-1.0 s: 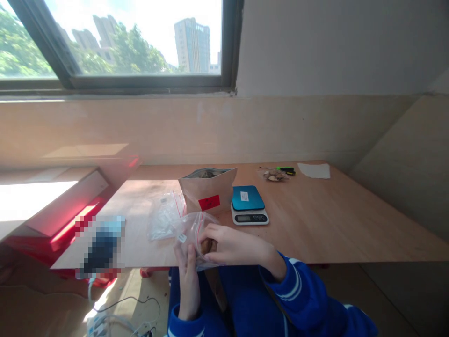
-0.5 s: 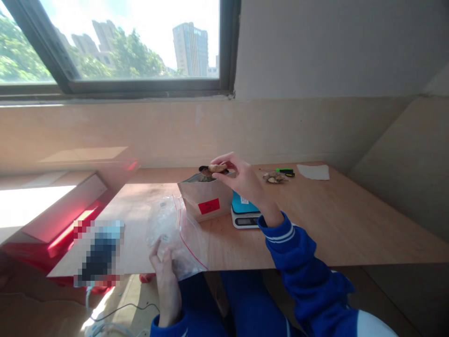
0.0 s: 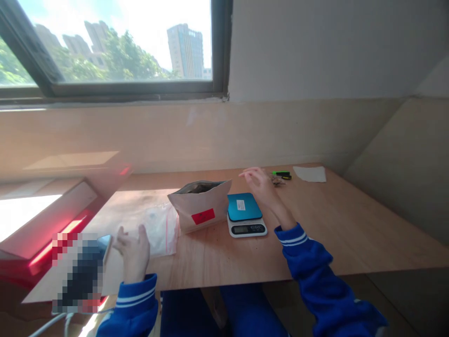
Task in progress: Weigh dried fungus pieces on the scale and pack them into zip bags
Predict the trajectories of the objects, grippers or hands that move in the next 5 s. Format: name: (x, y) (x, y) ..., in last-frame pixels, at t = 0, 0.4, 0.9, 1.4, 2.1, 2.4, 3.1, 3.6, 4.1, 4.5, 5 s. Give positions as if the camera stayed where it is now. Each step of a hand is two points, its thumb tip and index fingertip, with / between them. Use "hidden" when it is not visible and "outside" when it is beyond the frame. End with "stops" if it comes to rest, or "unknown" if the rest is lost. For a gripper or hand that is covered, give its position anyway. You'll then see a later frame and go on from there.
clear zip bag with red seal: (154, 232) (157, 235) (159, 236) (158, 235) (178, 241) (174, 248) (172, 232) (160, 236) (158, 231) (157, 235) (157, 235)
clear zip bag with red seal: (279, 182) (273, 179) (277, 184) (292, 233) (298, 240) (298, 240) (298, 240) (298, 240) (289, 230) (297, 231) (226, 252)
small dark dried fungus piece: hidden (152, 245) (152, 245) (151, 245) (173, 259) (175, 265) (179, 239) hidden hidden hidden hidden
left hand: (144, 223)/(122, 222) (175, 235)/(173, 227) (141, 239)/(140, 232) (151, 243)/(140, 238) (167, 261)/(159, 245) (170, 269)/(160, 257) (162, 247)/(159, 237) (144, 239)/(128, 234) (172, 230)/(170, 222) (176, 243)/(180, 241) (232, 256)/(234, 258)
right hand: (246, 175)/(240, 177) (263, 184)/(263, 185) (290, 180)/(289, 181) (296, 215)/(295, 215) (206, 240)/(194, 231) (195, 259)/(186, 259) (186, 233)/(185, 231) (208, 182)/(200, 178) (281, 227)/(285, 217) (292, 222)/(288, 217) (234, 255)/(215, 239)

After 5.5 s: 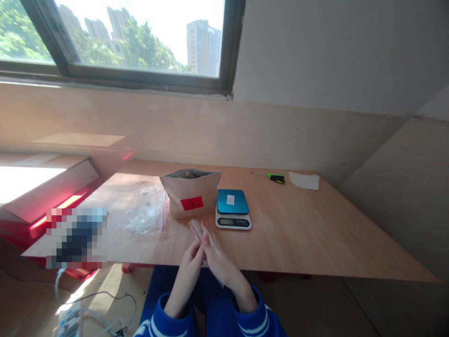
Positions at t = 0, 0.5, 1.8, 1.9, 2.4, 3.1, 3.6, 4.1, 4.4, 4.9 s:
clear zip bag with red seal: (199, 234) (199, 250) (222, 237) (216, 237) (217, 242) (209, 241) (205, 241) (200, 238) stops
bunch of brown dried fungus pieces: hidden hidden hidden hidden hidden (223, 230) (221, 181) (188, 166) (192, 160) (192, 172)
left hand: (209, 241)/(208, 241) (204, 236)/(196, 250) (209, 237)/(213, 227) (205, 236)/(207, 227) (202, 239)/(208, 227) (192, 233)/(205, 227) (186, 235)/(200, 229) (181, 234)/(195, 229) stops
right hand: (202, 233)/(199, 222) (198, 256)/(199, 251) (240, 224)/(242, 215) (230, 230)/(228, 231) (208, 248)/(204, 231) (218, 232)/(213, 227) (214, 179)/(209, 174) (183, 165)/(177, 164) (187, 159)/(183, 157) (190, 174)/(178, 169)

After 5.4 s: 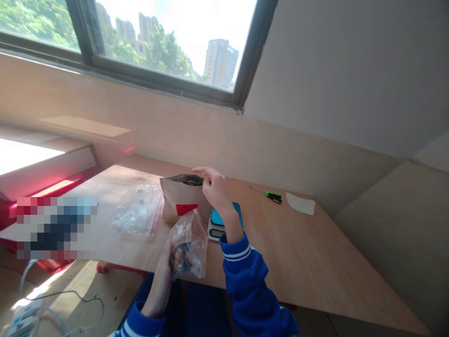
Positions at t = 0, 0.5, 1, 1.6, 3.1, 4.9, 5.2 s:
clear zip bag with red seal: (189, 245) (181, 240) (181, 243) (181, 246) (175, 245) (164, 244) (163, 243)
dark dried fungus piece: hidden hidden hidden (190, 237) (189, 177) hidden hidden
tan dried fungus piece: hidden hidden hidden hidden (168, 254) (187, 197) (190, 178)
left hand: (170, 239)/(184, 236) (164, 238)/(173, 227) unknown
right hand: (207, 180)/(191, 170) (199, 220)/(185, 224) (177, 269)/(172, 249) (197, 236)/(196, 233) (189, 181)/(182, 179) (192, 199)/(193, 193) (193, 176)/(191, 171)

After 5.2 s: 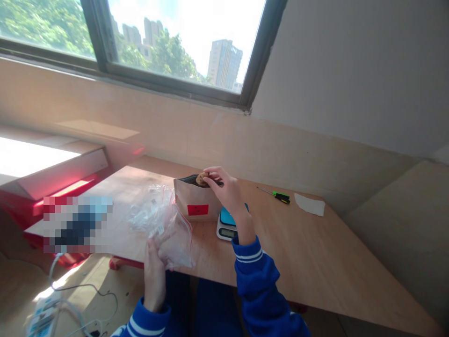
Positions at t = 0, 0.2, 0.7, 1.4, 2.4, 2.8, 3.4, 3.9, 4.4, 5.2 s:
clear zip bag with red seal: (175, 241) (174, 236) (176, 237) (179, 238) (181, 235) (184, 242) (171, 253) (150, 208) stops
brown paper pouch with red label: (196, 199) (196, 199) (196, 199) (196, 199) (196, 199) (196, 199) (196, 199) (196, 199) (204, 196) (195, 181)
tan dried fungus piece: (202, 179) (202, 185) (207, 182) (212, 187) (209, 183) (209, 183) (209, 183) (209, 183) (209, 183) hidden
left hand: (153, 237)/(159, 228) (149, 238)/(158, 226) (153, 237)/(162, 225) (154, 237)/(166, 224) (162, 239)/(166, 223) (173, 241)/(170, 232) (157, 233)/(155, 227) (132, 195)/(133, 193) (176, 214)/(164, 187) (189, 197)/(174, 180)
right hand: (205, 177)/(203, 172) (207, 178)/(204, 179) (213, 178)/(211, 181) (214, 181)/(216, 187) (182, 238)/(193, 209) (188, 234)/(195, 223) (169, 270)/(173, 257) (203, 249)/(196, 254) (237, 244)/(229, 247) (253, 244)/(245, 245)

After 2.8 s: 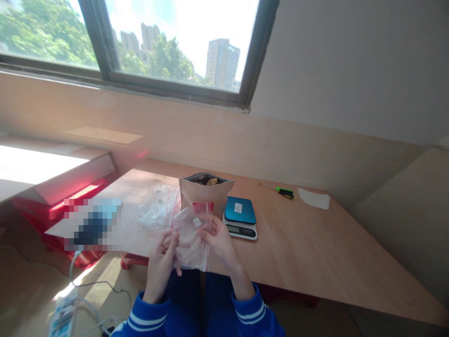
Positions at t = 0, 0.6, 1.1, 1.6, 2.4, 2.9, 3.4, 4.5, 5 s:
clear zip bag with red seal: (191, 238) (179, 249) (156, 207) stops
brown paper pouch with red label: (206, 194) (206, 194) (206, 194) (206, 194) (199, 180) stops
left hand: (180, 237)/(177, 230) (166, 230)/(163, 226) (140, 196)/(141, 195) (182, 212)/(170, 187) (193, 196)/(179, 180) (190, 199)/(172, 186) (177, 226)/(178, 226) (179, 229)/(180, 230) (179, 229)/(180, 230)
right hand: (194, 230)/(200, 220) (179, 264)/(182, 253) (210, 245)/(203, 250) (242, 239)/(235, 243) (258, 238)/(251, 240) (257, 239)/(249, 239) (256, 239)/(251, 230) (250, 244)/(242, 232) (259, 237)/(252, 231)

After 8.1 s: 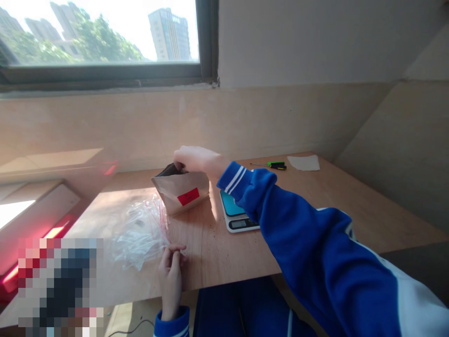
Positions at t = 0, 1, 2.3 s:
brown paper pouch with red label: (182, 189) (182, 189) (190, 202)
left hand: (179, 250)/(183, 249) (179, 250)/(182, 250) (190, 225)/(172, 210)
right hand: (184, 168)/(179, 171) (239, 186)/(234, 186) (195, 217)/(192, 215)

